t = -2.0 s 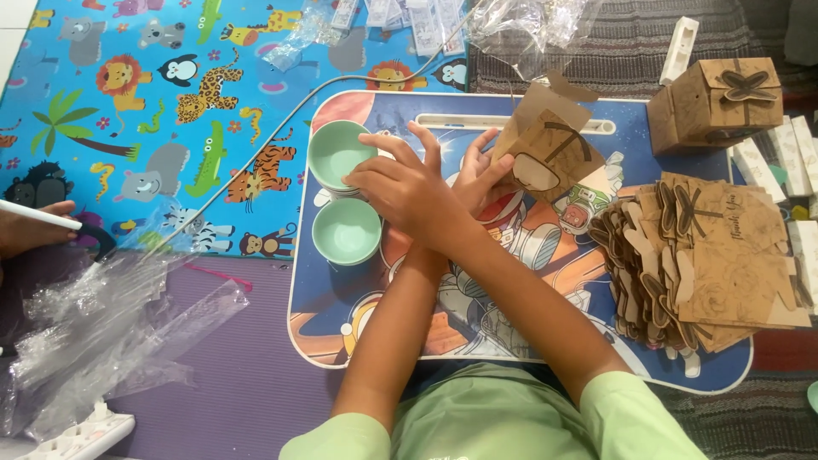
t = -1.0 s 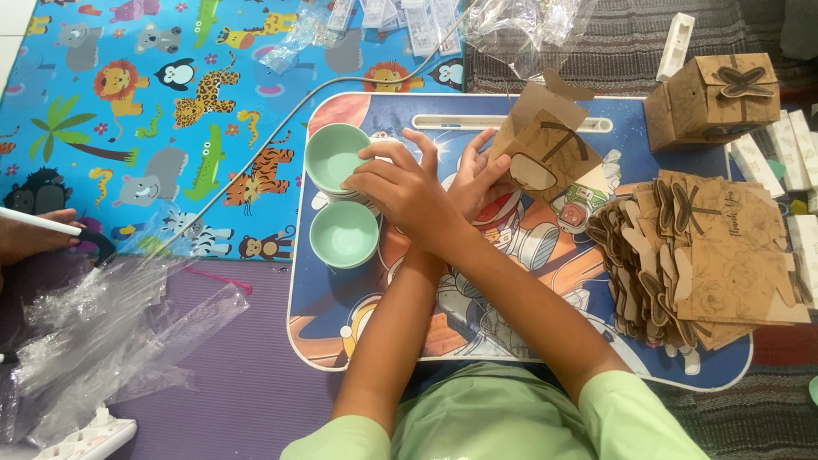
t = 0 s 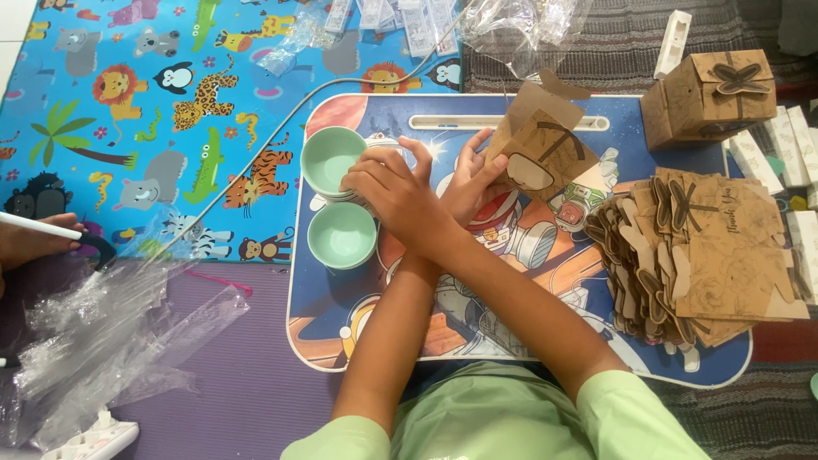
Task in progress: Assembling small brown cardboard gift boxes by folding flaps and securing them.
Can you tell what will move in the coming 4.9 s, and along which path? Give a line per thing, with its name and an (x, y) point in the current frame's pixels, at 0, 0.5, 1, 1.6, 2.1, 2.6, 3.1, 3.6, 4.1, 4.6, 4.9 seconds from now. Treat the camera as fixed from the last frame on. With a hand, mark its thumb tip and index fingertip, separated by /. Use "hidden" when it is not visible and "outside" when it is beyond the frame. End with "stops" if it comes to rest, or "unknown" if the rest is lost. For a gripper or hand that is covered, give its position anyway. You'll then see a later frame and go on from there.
open brown cardboard gift box: (542, 141) (541, 140) (542, 140) (542, 140) (542, 141) (541, 142) (537, 140) (534, 115) (510, 130) (491, 122) (485, 120)
small mint green bowl: (335, 161) (337, 161) (336, 162) (337, 161) (338, 161) (337, 161) (337, 156) (434, 84) (593, 58) (630, 90) (611, 112)
left hand: (504, 156)/(489, 129) (504, 157)/(489, 130) (506, 157)/(493, 129) (504, 156)/(489, 129) (503, 157)/(489, 130) (502, 156)/(491, 130) (493, 155)/(488, 131) (475, 142)/(498, 138) (463, 138)/(490, 121) (450, 144)/(464, 120) (444, 141)/(444, 118)
right hand: (349, 182)/(343, 180) (346, 188)/(345, 188) (347, 185)/(346, 189) (342, 187)/(347, 188) (346, 183)/(348, 185) (347, 186)/(348, 191) (352, 186)/(351, 192) (443, 140)/(443, 135) (612, 106)/(607, 91) (636, 134)/(637, 117) (611, 150)/(615, 137)

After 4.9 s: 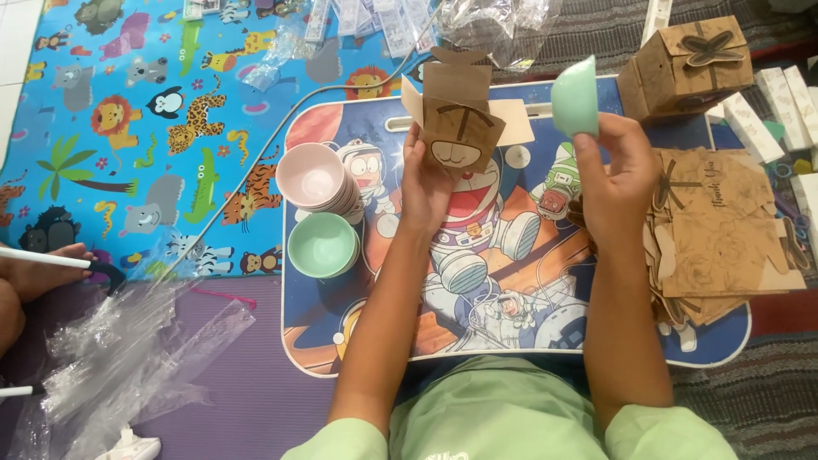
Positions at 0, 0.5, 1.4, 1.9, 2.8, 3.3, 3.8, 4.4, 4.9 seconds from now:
open brown cardboard gift box: (460, 118) (421, 106) (491, 174) (474, 161) (447, 134) (444, 135) (437, 133) (436, 136) (439, 140)
small mint green bowl: (575, 98) (536, 149) (535, 162) (535, 169) stops
flat brown Thank You box blank: (716, 222) (716, 222) (716, 222) (716, 222) (716, 222) (716, 222) (709, 218) outside (695, 229)
left hand: (420, 142)/(420, 119) (384, 134)/(410, 121) (436, 132)/(491, 152) (425, 126)/(469, 137) (400, 129)/(444, 118) (399, 135)/(441, 115) (390, 137)/(434, 118) stops
right hand: (581, 137)/(584, 124) (532, 178)/(532, 168) (536, 201)/(502, 151) (533, 184)/(522, 136) (529, 171)/(526, 135) (688, 291)/(690, 232) (682, 292)/(682, 241) outside (791, 250)/(735, 239)

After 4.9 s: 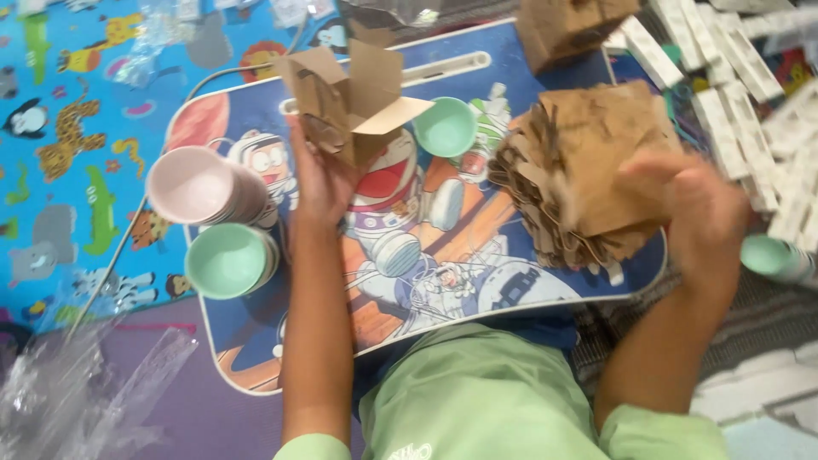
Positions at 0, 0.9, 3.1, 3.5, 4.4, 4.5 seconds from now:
open brown cardboard gift box: (348, 109) (394, 125) hidden hidden hidden hidden
closed brown gift box with bow: (582, 13) (582, 13) (582, 13) outside (378, 94) (375, 95)
flat brown Thank You box blank: (611, 160) (588, 163) stops
left hand: (290, 118)/(338, 85) (297, 130)/(353, 97) (370, 119)/(372, 99) (367, 119)/(371, 101) (349, 120)/(353, 88) (346, 119)/(351, 89)
right hand: (694, 165)/(647, 162) (425, 155)/(425, 148) outside (561, 19)/outside (538, 38)/outside (561, 35)/outside

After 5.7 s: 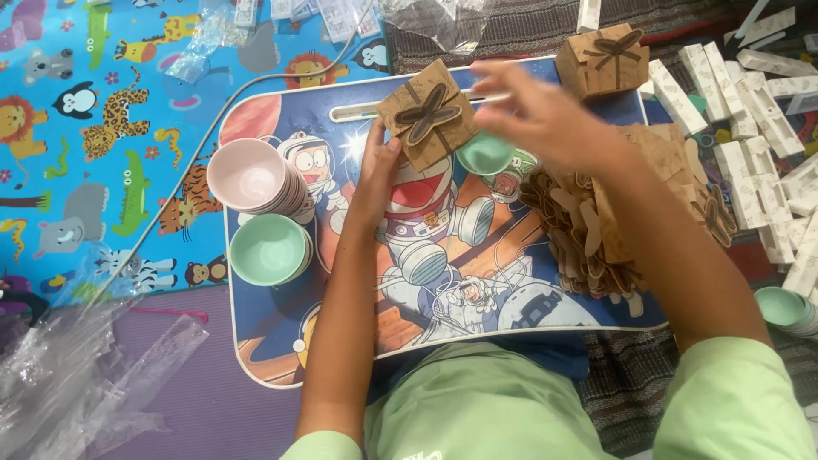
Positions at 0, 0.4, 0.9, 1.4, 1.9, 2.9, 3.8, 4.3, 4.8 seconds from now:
closed brown gift box with bow: (428, 115) (522, 71) (631, 38) stops
right hand: (477, 114)/(473, 67) (570, 62)/(569, 27) (673, 39)/(669, 41) (671, 37)/(667, 41) (677, 36)/(671, 34) (613, 157)/(609, 128) (607, 167)/(603, 128) stops

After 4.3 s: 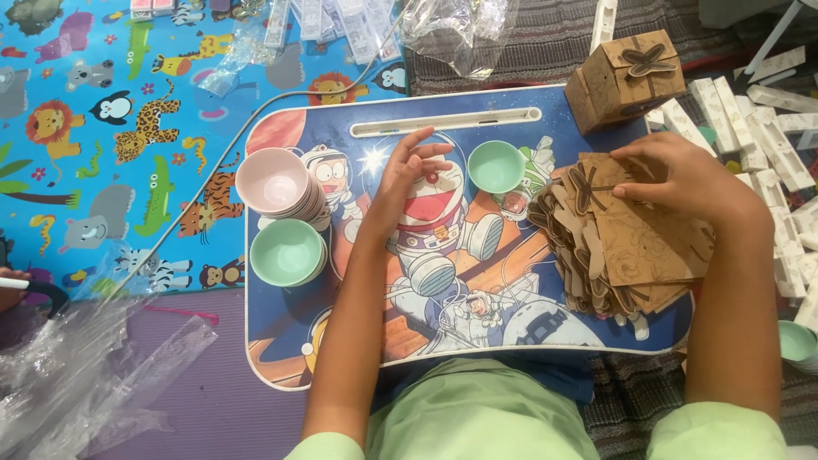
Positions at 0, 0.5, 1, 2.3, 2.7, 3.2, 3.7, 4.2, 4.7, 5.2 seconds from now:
flat brown Thank You box blank: (649, 220) (649, 220) (642, 219) (644, 219) (644, 219) (644, 219) (645, 220) (646, 224) (649, 234) (646, 243)
right hand: (615, 192)/(614, 157) (615, 193)/(616, 159) (615, 192)/(623, 160) (627, 179)/(630, 162) (626, 175)/(635, 165) (628, 175)/(636, 163) (630, 176)/(639, 162) (641, 175)/(651, 163) (653, 189)/(655, 169) (665, 202)/(659, 178)

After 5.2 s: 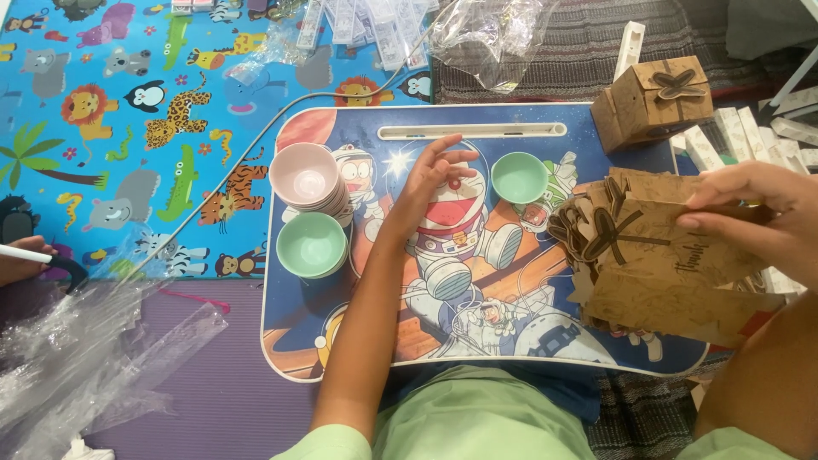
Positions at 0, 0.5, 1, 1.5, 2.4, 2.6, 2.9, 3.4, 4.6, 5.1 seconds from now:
flat brown Thank You box blank: (671, 262) (643, 239) (600, 154) (546, 143) (544, 144) (535, 144) (516, 148) (506, 149) (497, 149) (472, 155)
left hand: (445, 162)/(461, 139) (445, 161)/(461, 139) (446, 161)/(462, 139) (447, 156)/(462, 137) (436, 153)/(431, 123) (444, 156)/(426, 114) (462, 163)/(433, 116) (461, 162)/(434, 121) (462, 162)/(408, 117) (459, 161)/(448, 129)
right hand: (691, 224)/(686, 200) (711, 184)/(727, 160) (695, 135)/(732, 127) (617, 148)/(644, 142) (607, 152)/(632, 147) (604, 152)/(628, 146) (589, 155)/(610, 149) (578, 159)/(602, 145) (535, 169)/(536, 157) (506, 185)/(503, 169)

